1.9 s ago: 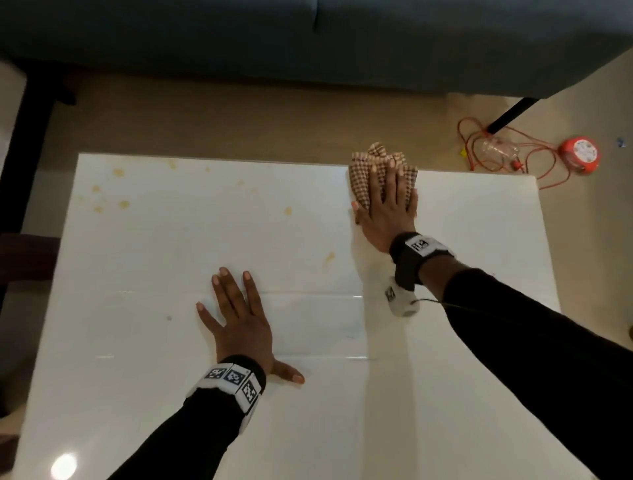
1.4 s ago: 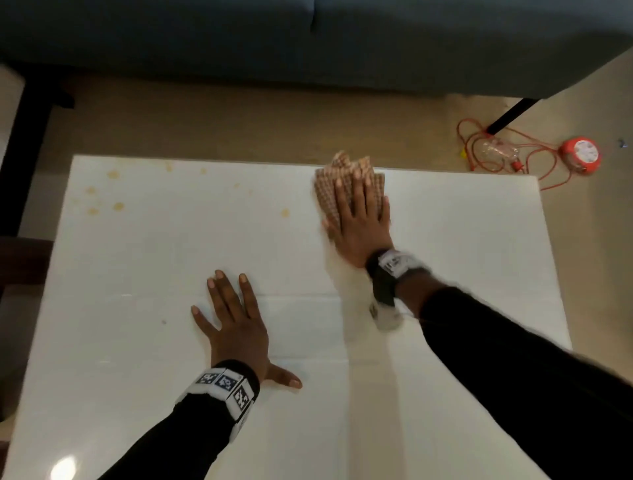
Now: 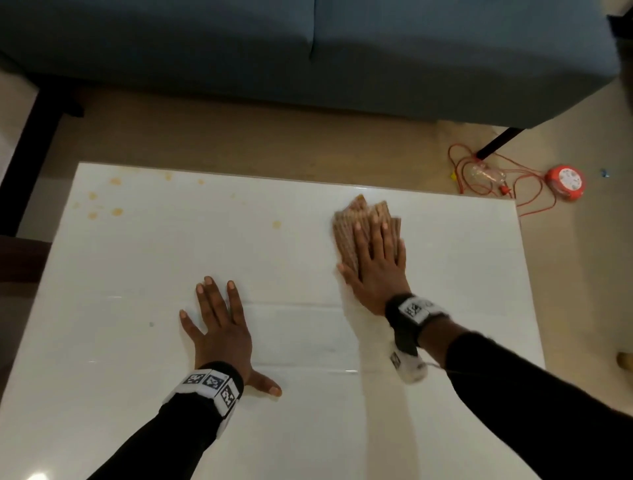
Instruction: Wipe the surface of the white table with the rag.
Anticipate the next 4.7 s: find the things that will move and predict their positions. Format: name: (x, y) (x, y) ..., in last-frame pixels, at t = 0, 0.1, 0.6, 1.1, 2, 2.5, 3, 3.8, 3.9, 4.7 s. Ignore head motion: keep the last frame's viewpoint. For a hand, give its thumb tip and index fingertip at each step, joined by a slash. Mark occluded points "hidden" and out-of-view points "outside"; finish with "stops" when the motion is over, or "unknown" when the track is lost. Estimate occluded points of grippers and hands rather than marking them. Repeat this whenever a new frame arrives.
brown checkered rag: (367, 231) (374, 198) (400, 203) (289, 218) (253, 252) (235, 249) (230, 196) (202, 260) (198, 238) (176, 187)
left hand: (294, 387)/(218, 286) (294, 388)/(217, 287) (294, 386)/(216, 285) (282, 388)/(217, 285) (118, 380)/(65, 268) stops
right hand: (346, 263)/(363, 227) (345, 227)/(367, 197) (367, 231)/(391, 201) (265, 252)/(285, 217) (218, 289)/(251, 251) (205, 288)/(233, 247) (200, 229)/(228, 196) (164, 301)/(198, 260) (164, 278)/(198, 239) (141, 217)/(173, 184)

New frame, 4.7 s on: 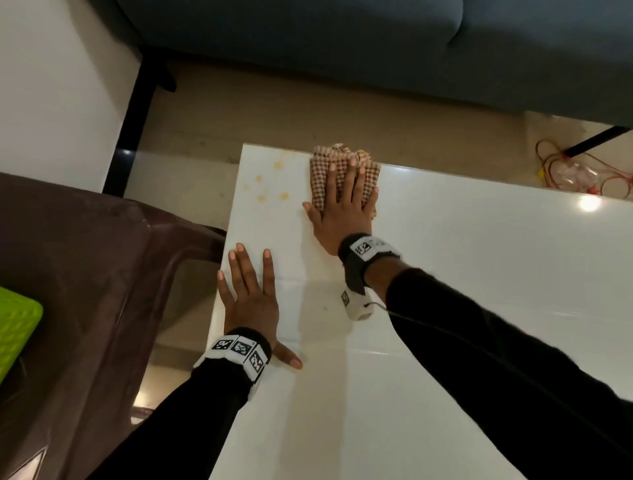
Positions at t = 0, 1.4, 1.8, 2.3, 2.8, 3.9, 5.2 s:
brown checkered rag: (344, 176) (285, 247) (272, 178) (257, 165) (251, 175) (285, 214) (391, 216)
left hand: (310, 362)/(255, 252) (279, 346)/(192, 270) (282, 346)/(199, 271) (280, 348)/(201, 270) (233, 290)/(230, 283) (268, 293)/(261, 257) (390, 313)/(350, 235)
right hand: (310, 204)/(336, 172) (267, 294)/(279, 249) (248, 218)/(266, 179) (230, 201)/(249, 163) (229, 217)/(242, 177) (266, 258)/(277, 215) (375, 257)/(382, 218)

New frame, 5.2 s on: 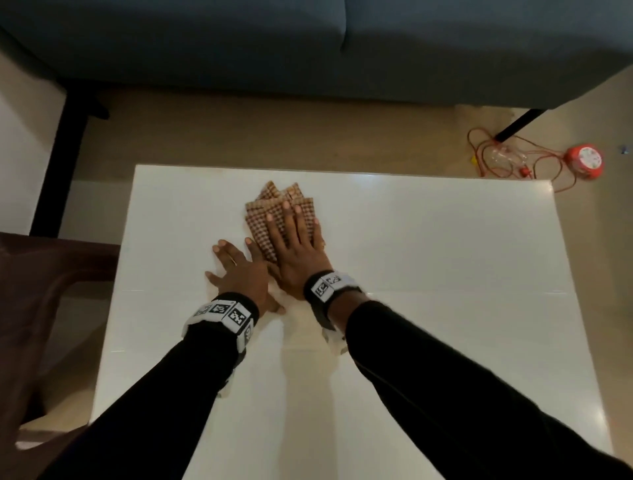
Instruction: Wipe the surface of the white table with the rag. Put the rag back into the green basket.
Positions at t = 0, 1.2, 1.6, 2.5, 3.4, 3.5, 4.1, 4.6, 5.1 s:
brown checkered rag: (280, 218) (426, 253) (561, 293) (151, 330) (299, 430) (358, 428) (585, 431) (403, 422) outside
left hand: (287, 311)/(244, 241) (342, 327)/(346, 246) (347, 330)/(350, 244) (100, 421)/(79, 361) (265, 468)/(250, 403) (314, 469)/(291, 397) outside/(349, 375) (320, 453)/(303, 377) outside
right hand: (265, 259)/(274, 220) (411, 289)/(419, 255) (529, 313)/(551, 289) (121, 384)/(148, 333) (274, 479)/(295, 431) (332, 474)/(353, 427) (549, 445)/(578, 424) (388, 469)/(400, 420) unknown

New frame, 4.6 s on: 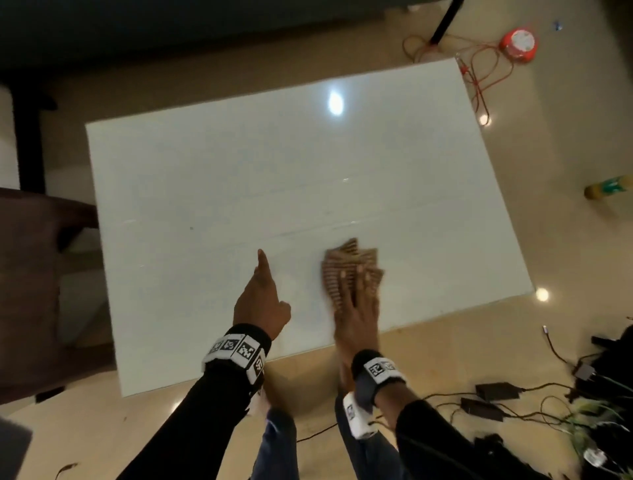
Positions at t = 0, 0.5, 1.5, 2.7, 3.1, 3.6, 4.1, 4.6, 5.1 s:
brown checkered rag: (352, 274) (29, 258) hidden hidden hidden hidden hidden hidden hidden
left hand: (287, 300)/(260, 249) (46, 246)/(83, 234) unknown
right hand: (346, 309)/(350, 273) outside/(41, 238) unknown

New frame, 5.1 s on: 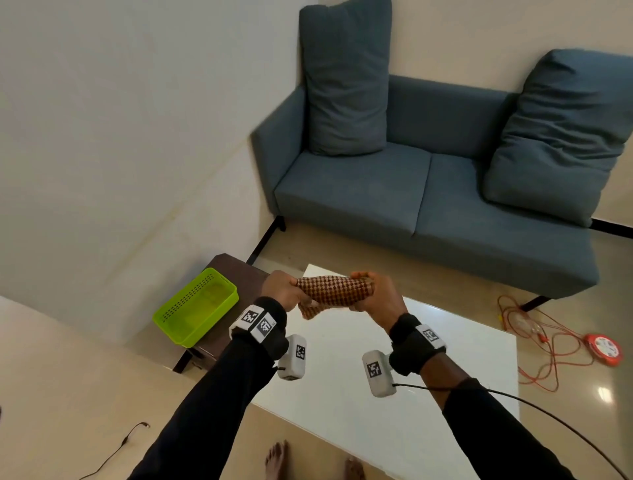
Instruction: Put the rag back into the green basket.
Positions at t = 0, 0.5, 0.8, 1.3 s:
brown checkered rag: (333, 293) (320, 307) (313, 267) (257, 300)
left hand: (313, 306)/(308, 298) (303, 295)/(295, 305) (282, 274)/(281, 285) (236, 304)/(242, 308)
right hand: (350, 306)/(350, 281) (343, 306)/(337, 300) (347, 276)/(331, 288) (267, 301)/(264, 289)

